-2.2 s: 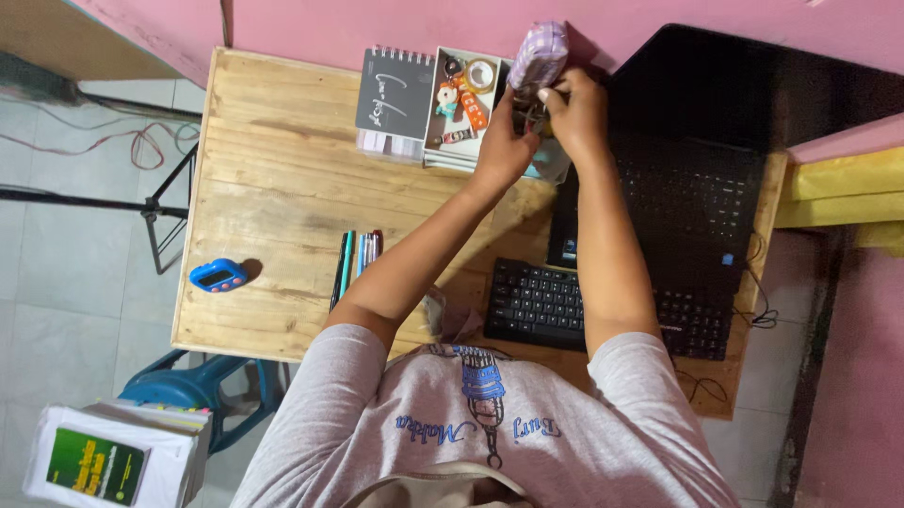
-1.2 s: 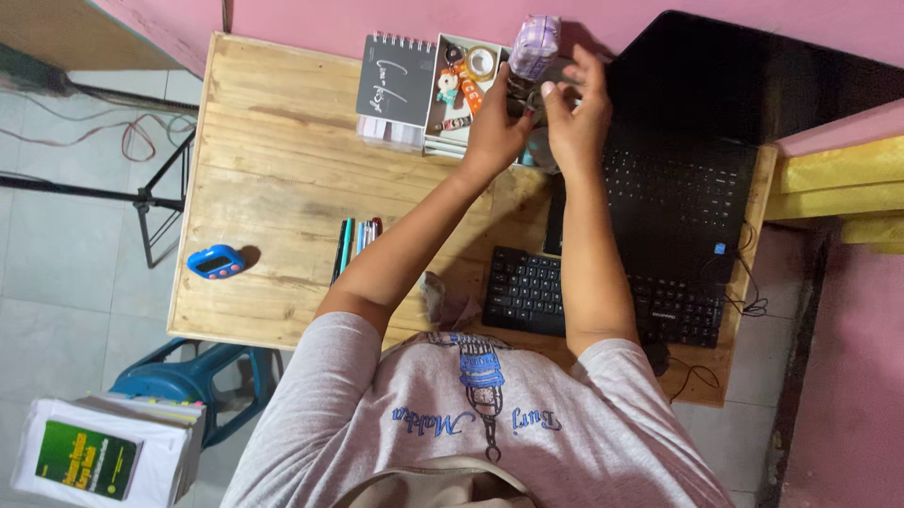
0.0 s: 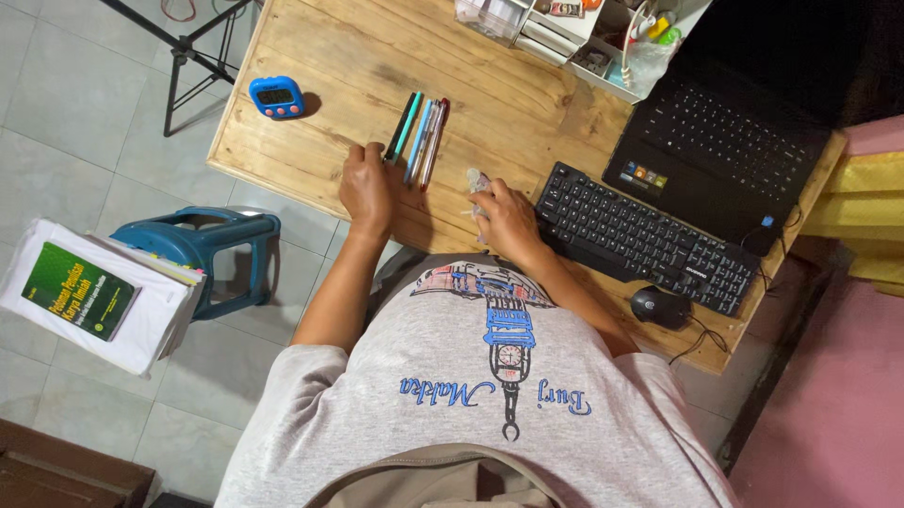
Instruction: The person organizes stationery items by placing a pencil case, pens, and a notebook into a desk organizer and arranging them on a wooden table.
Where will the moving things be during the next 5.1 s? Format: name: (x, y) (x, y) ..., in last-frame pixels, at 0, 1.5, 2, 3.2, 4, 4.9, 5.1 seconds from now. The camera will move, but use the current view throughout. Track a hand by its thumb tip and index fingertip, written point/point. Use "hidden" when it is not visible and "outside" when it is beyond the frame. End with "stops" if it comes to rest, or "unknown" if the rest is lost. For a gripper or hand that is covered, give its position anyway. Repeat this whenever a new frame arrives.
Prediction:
black pen: (400, 127) (475, 158) (465, 155) (477, 182) (522, 126) outside outside
purple and grey cloth: (480, 198) (511, 184) (484, 203) (480, 196) (491, 205) stops
left hand: (391, 163)/(383, 149) (448, 159)/(444, 145) (461, 152)/(464, 138) (466, 175)/(474, 163) (495, 102)/(503, 98) outside outside
right hand: (477, 218)/(470, 198) (529, 158)/(535, 144) (504, 183)/(512, 171) (489, 196)/(488, 182) (543, 154)/(546, 139) (680, 15)/(686, 16) outside

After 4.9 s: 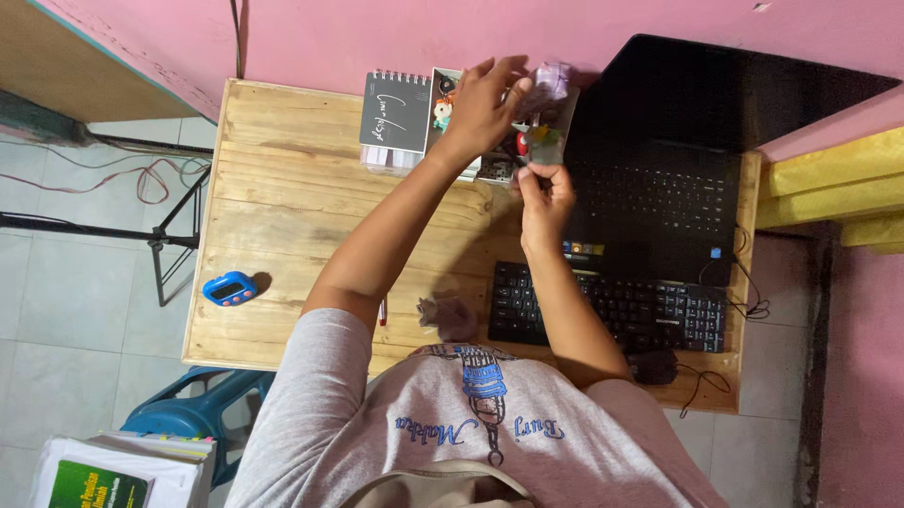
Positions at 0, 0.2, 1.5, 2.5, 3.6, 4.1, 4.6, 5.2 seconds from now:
black pen: (511, 155) (505, 93) hidden hidden hidden hidden hidden hidden
teal pen: (350, 282) (350, 282) (350, 282) (341, 278) (418, 317) (386, 321) (429, 366) (407, 320)
purple and grey cloth: (448, 315) (448, 315) (448, 315) (442, 314) (475, 249) (446, 303) (445, 289) (440, 341)
left hand: (523, 82)/(518, 56) (495, 73)/(483, 38) (457, 143)/(455, 114) (335, 339)/(324, 342) (388, 386)/(385, 375) (367, 364)/(362, 351) (413, 382)/(415, 371) (381, 324)/(362, 305)
right hand: (525, 169)/(530, 169) (522, 133)/(528, 136) (499, 171)/(503, 143) (434, 359)/(429, 340) (444, 309)/(448, 288) (418, 368)/(415, 357) (410, 362)/(413, 338) (412, 358)/(411, 336)

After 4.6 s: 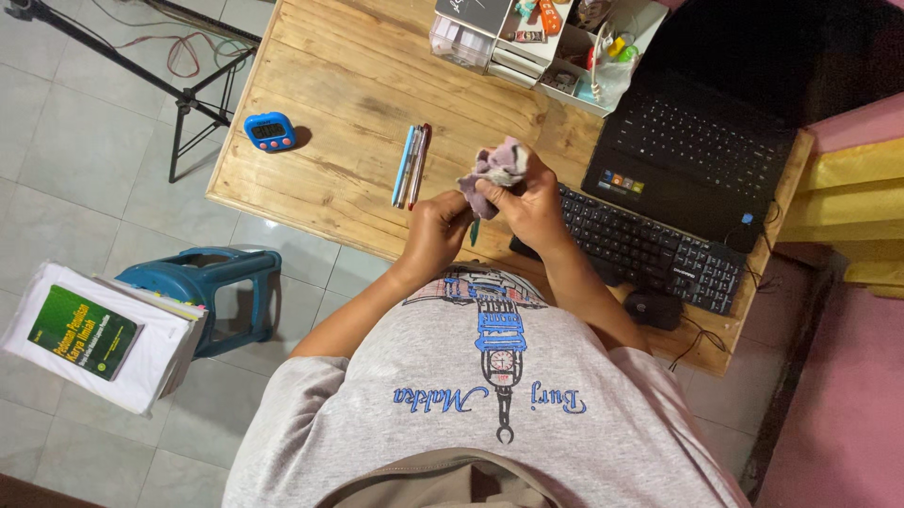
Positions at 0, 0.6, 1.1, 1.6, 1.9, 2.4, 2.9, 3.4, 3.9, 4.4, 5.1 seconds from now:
teal pen: (476, 223) (462, 175) (605, 36) outside outside outside stops
light blue pen: (403, 165) (403, 165) (403, 165) (403, 165) (403, 165) (403, 165) (403, 165) (400, 145) (405, 146) (400, 142) (470, 178)
purple and grey cloth: (494, 172) (469, 235) (469, 235) (469, 235) (469, 235) (469, 235) (469, 235) (461, 228) (460, 225) (464, 219) (475, 153)
left hand: (474, 211)/(479, 200) (445, 160)/(424, 144) (546, 98)/(545, 74) (579, 28)/(577, 3) outside (573, 20)/outside (455, 163)/(456, 141) (397, 166)/(386, 157) (399, 168)/(390, 159) (397, 164)/(389, 157) (464, 189)/(463, 180)
right hand: (482, 183)/(491, 158) (480, 186)/(483, 164) (629, 11)/outside outside outside outside (481, 176)/(479, 165) (461, 228)/(454, 205) (462, 224)/(453, 201) (461, 216)/(462, 194) (479, 147)/(485, 134)

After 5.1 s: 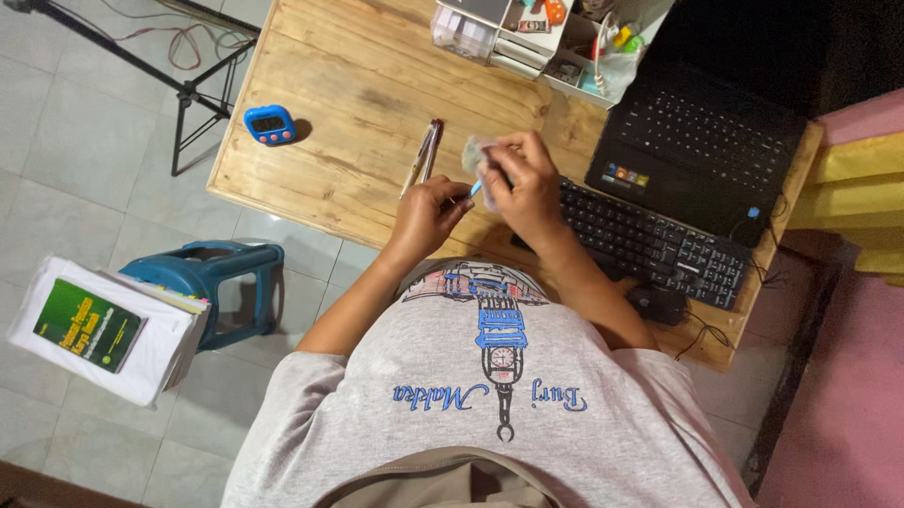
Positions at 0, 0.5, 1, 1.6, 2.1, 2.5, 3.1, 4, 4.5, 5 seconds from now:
light blue pen: (476, 188) (449, 188) (442, 160) (494, 180) (525, 166) (588, 32) (580, 11) hidden hidden hidden
purple and grey cloth: (482, 162) (492, 204) (489, 192) (485, 233) (485, 233) (485, 233) (485, 233) (468, 232) (458, 231) (462, 166)
left hand: (473, 203)/(471, 193) (457, 193)/(444, 157) (439, 156)/(436, 132) (501, 180)/(471, 99) (530, 165)/(534, 118) (557, 110)/(564, 81) (570, 37)/(580, 1) (494, 156)/(510, 129) (396, 163)/(387, 159) (457, 198)/(460, 180)
right hand: (489, 162)/(495, 149) (493, 190)/(482, 184) (486, 181)/(482, 183) (524, 173)/(523, 155) (548, 141)/(557, 130) outside outside (524, 117)/(523, 103) (465, 229)/(460, 205) (456, 167)/(474, 131)

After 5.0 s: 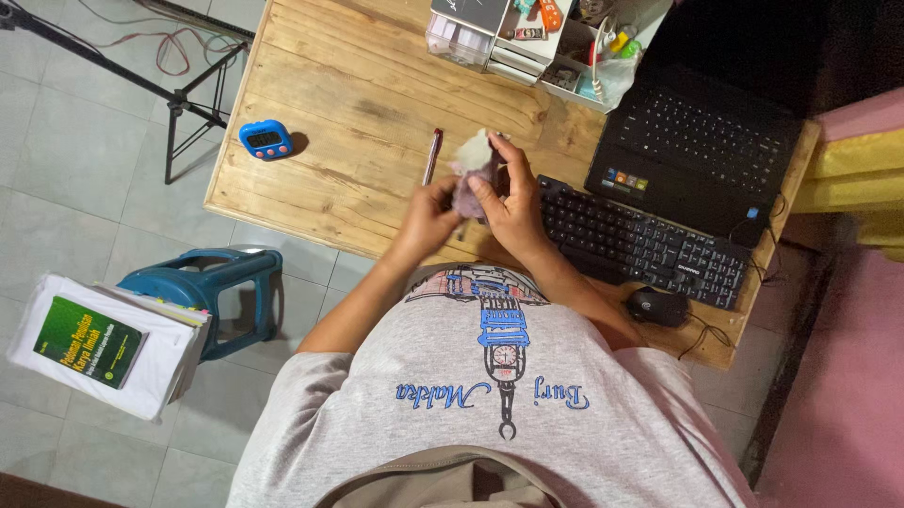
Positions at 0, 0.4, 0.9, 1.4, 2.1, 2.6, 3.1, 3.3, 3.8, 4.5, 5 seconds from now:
clear pen with black cap: (442, 171) (466, 181) (494, 193) (441, 164) (404, 150) (529, 121) (585, 15) (589, 20) hidden hidden hidden
clear pen with red cap: (431, 159) (431, 159) (431, 159) (431, 159) (431, 159) (431, 159) (431, 159) (431, 159) (431, 159) (435, 163) (449, 165)
purple and grey cloth: (475, 172) (506, 168) (526, 150) (482, 194) (484, 211) (511, 208) (511, 208) (511, 208) (511, 208) (490, 217) (473, 197)
left hand: (474, 205)/(477, 188) (487, 209)/(481, 199) (485, 211)/(488, 202) (464, 186)/(457, 177) (412, 148)/(401, 128) (542, 107)/(540, 89) outside outside outside (441, 188)/(420, 186) (443, 194)/(440, 198)
right hand: (474, 176)/(492, 141) (518, 146)/(518, 130) (547, 135)/(550, 121) (485, 185)/(484, 166) (491, 201)/(489, 185) (560, 117)/(564, 95) (613, 21)/(622, 2) (614, 16)/outside (613, 8)/outside (495, 221)/(493, 192) (485, 202)/(484, 193)

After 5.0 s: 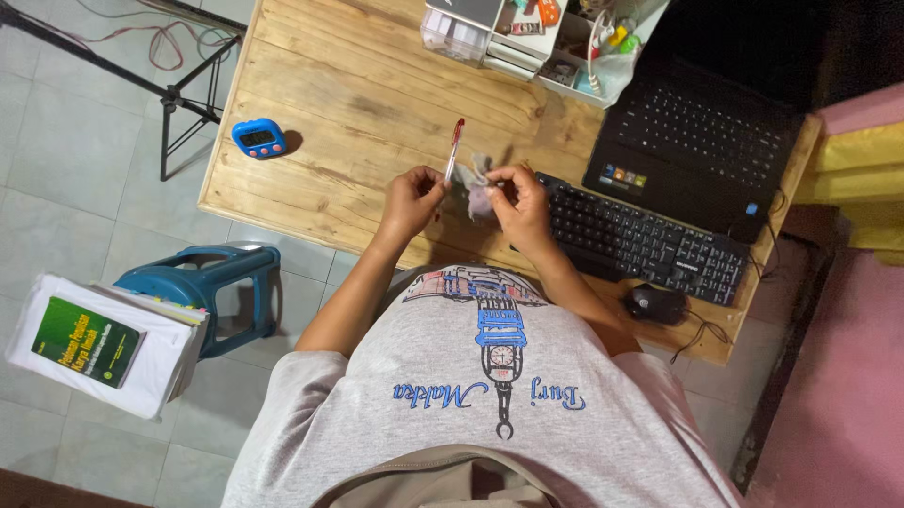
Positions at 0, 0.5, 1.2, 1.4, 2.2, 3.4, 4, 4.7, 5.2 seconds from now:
clear pen with red cap: (452, 155) (486, 187) (481, 179) (475, 156) (373, 140) outside outside hidden hidden
purple and grey cloth: (476, 188) (493, 140) (491, 178) (480, 176) (476, 146) (449, 173) (449, 173) (449, 173) (429, 172)
left hand: (446, 184)/(443, 188) (479, 206)/(476, 211) (461, 204)/(464, 188) (473, 187)/(473, 175) (390, 153)/(382, 144) (555, 104)/(558, 78) (575, 45)/(578, 19) (556, 70)/(560, 45) (418, 159)/(417, 147)
right hand: (488, 191)/(488, 181) (511, 145)/(514, 143) (513, 160)/(518, 148) (491, 166)/(496, 155) (476, 178)/(470, 167) outside outside outside (446, 225)/(444, 219)

